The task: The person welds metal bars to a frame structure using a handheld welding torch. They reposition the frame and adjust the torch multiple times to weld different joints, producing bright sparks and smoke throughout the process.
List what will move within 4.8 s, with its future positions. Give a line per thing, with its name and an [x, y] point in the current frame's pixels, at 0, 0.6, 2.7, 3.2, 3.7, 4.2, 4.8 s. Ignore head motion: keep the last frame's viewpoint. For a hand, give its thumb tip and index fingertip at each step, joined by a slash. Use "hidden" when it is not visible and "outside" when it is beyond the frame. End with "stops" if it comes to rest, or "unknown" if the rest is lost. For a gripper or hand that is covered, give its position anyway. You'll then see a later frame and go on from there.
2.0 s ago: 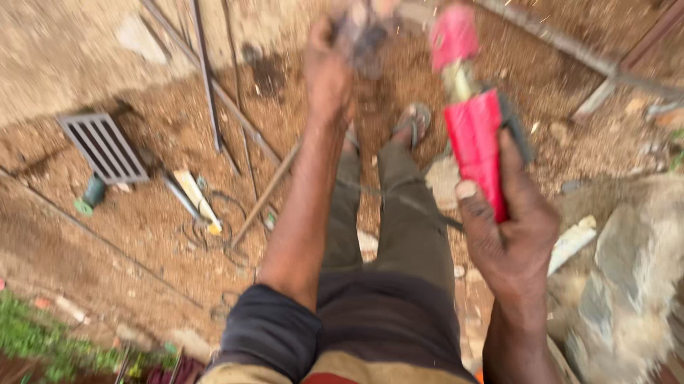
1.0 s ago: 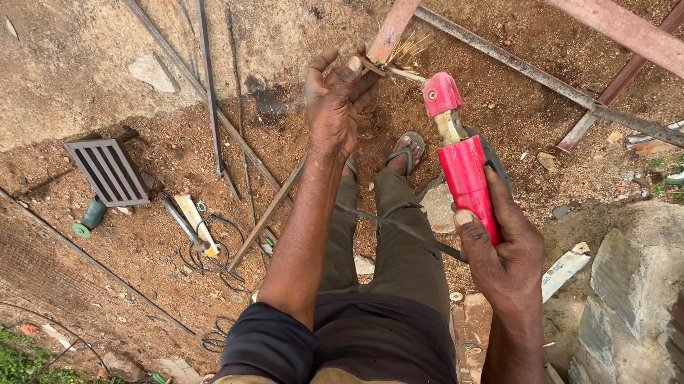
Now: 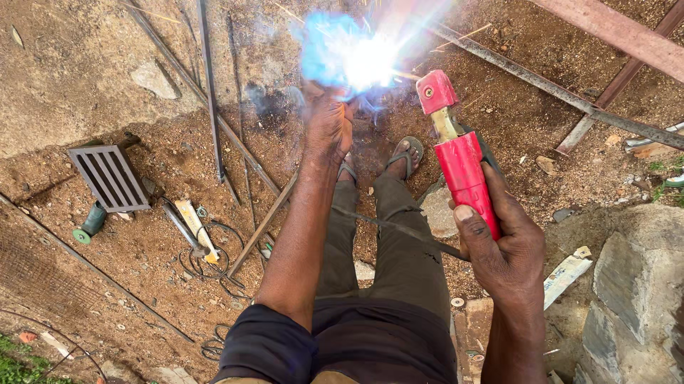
red welding electrode holder: [455, 155] [456, 155] [448, 133] [441, 136] [445, 132] [443, 138] [482, 94]
left hand: [353, 78]/[325, 57] [347, 71]/[324, 57] [284, 83]/[334, 66] [278, 86]/[330, 62] [284, 87]/[330, 69] [403, 251]/[406, 231] [422, 252]/[409, 250]
right hand: [462, 211]/[486, 165] [463, 214]/[488, 166] [457, 190]/[479, 143] [451, 192]/[472, 145] [453, 188]/[475, 142] [452, 188]/[469, 138] [517, 148]/[516, 90]

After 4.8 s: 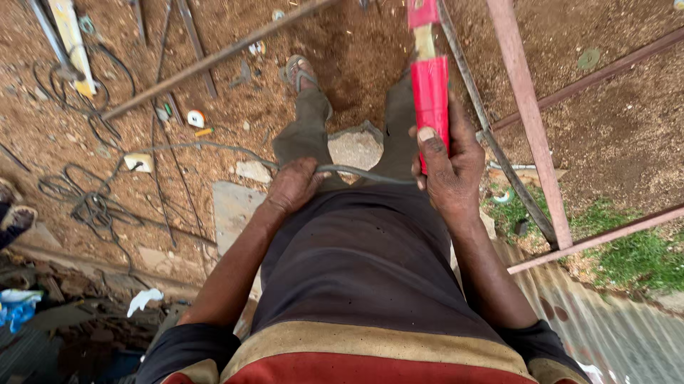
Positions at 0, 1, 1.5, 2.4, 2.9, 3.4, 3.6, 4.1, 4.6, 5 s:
red welding electrode holder: [430, 80] [411, 73] [407, 77] [405, 76] stops
left hand: [324, 175]/[315, 170] [329, 173]/[315, 171] [368, 176]/[361, 163] [399, 137]/[403, 96] [402, 137]/[405, 100] [401, 132]/[406, 100] [401, 133]/[408, 99] [399, 134]/[408, 104] [405, 131]/[416, 107] [401, 131]/[414, 106]
right hand: [428, 132]/[450, 91] [411, 126]/[436, 83] [404, 129]/[429, 87] [404, 130]/[428, 88] [404, 131]/[428, 89] [403, 130]/[428, 87] stops

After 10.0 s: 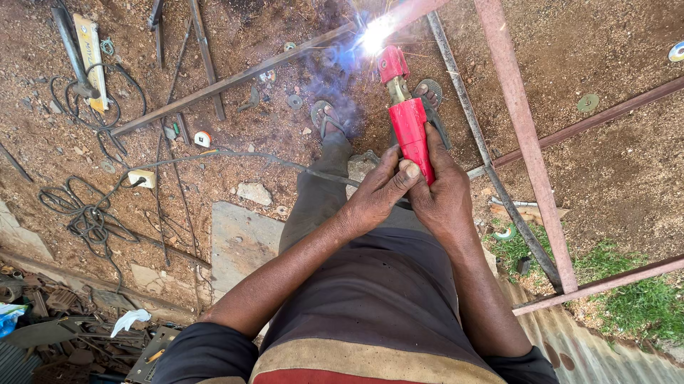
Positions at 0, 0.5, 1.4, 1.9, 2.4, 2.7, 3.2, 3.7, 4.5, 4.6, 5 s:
red welding electrode holder: [406, 114] [405, 111] [408, 140] [375, 134] [375, 124] [374, 125] [377, 126] [377, 125] [380, 133] [377, 133] [376, 122]
left hand: [412, 168]/[418, 145] [410, 167]/[415, 142] [405, 188]/[400, 153] [379, 178]/[377, 156] [375, 175]/[371, 145] [374, 176]/[369, 145] [375, 177]/[365, 145] [376, 175]/[372, 146] [373, 178]/[371, 148] [371, 178]/[367, 149] [370, 173]/[361, 140]
right hand: [404, 163]/[429, 125] [403, 162]/[429, 121] [401, 184]/[415, 155] [360, 173]/[376, 148] [357, 167]/[374, 141] [359, 170]/[382, 140] [359, 168]/[379, 138] [356, 166]/[378, 137] [376, 162]/[376, 143] [373, 160]/[371, 143] [370, 153]/[369, 133]

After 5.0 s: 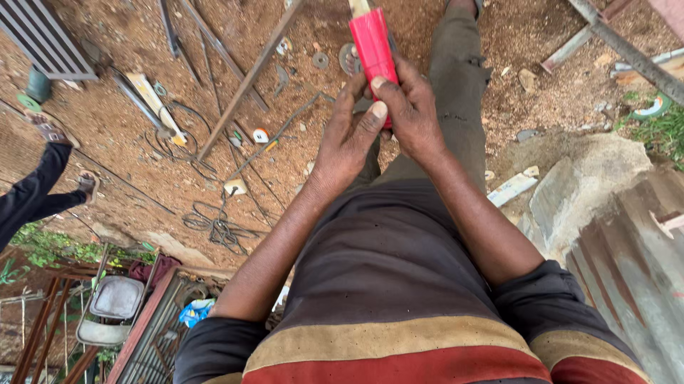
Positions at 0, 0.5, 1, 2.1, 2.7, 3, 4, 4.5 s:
red welding electrode holder: [371, 41] [367, 39] [370, 36] [418, 58] [342, 67] [295, 87] outside [100, 280]
left hand: [381, 109]/[365, 72] [381, 109]/[362, 75] [383, 107]/[367, 72] [395, 129]/[381, 92] outside outside [379, 250]/[392, 243] [323, 268]/[328, 261]
right hand: [378, 84]/[373, 59] [382, 83]/[373, 64] [385, 79]/[378, 52] [419, 69]/[413, 57] [362, 120]/[369, 95] [323, 116]/[324, 97] outside [52, 303]/[45, 304]

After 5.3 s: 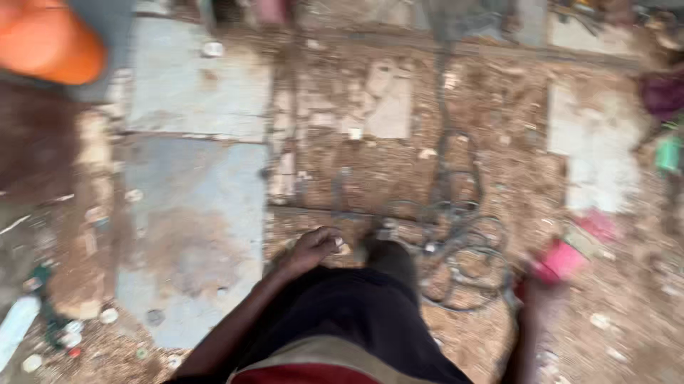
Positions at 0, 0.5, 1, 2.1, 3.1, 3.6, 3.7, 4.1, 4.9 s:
red welding electrode holder: [566, 254] [357, 76] [350, 58] [378, 94] [379, 69] [383, 64] [376, 49] outside outside
left hand: [337, 242]/[340, 235] [379, 81]/[370, 79] [369, 58]/[358, 58] [397, 86]/[385, 90] [396, 63]/[384, 66] [400, 61]/[389, 62] [396, 47]/[386, 50] outside/[386, 6] outside
right hand: [529, 263]/[538, 266] [470, 111]/[472, 107] outside outside outside outside outside outside outside

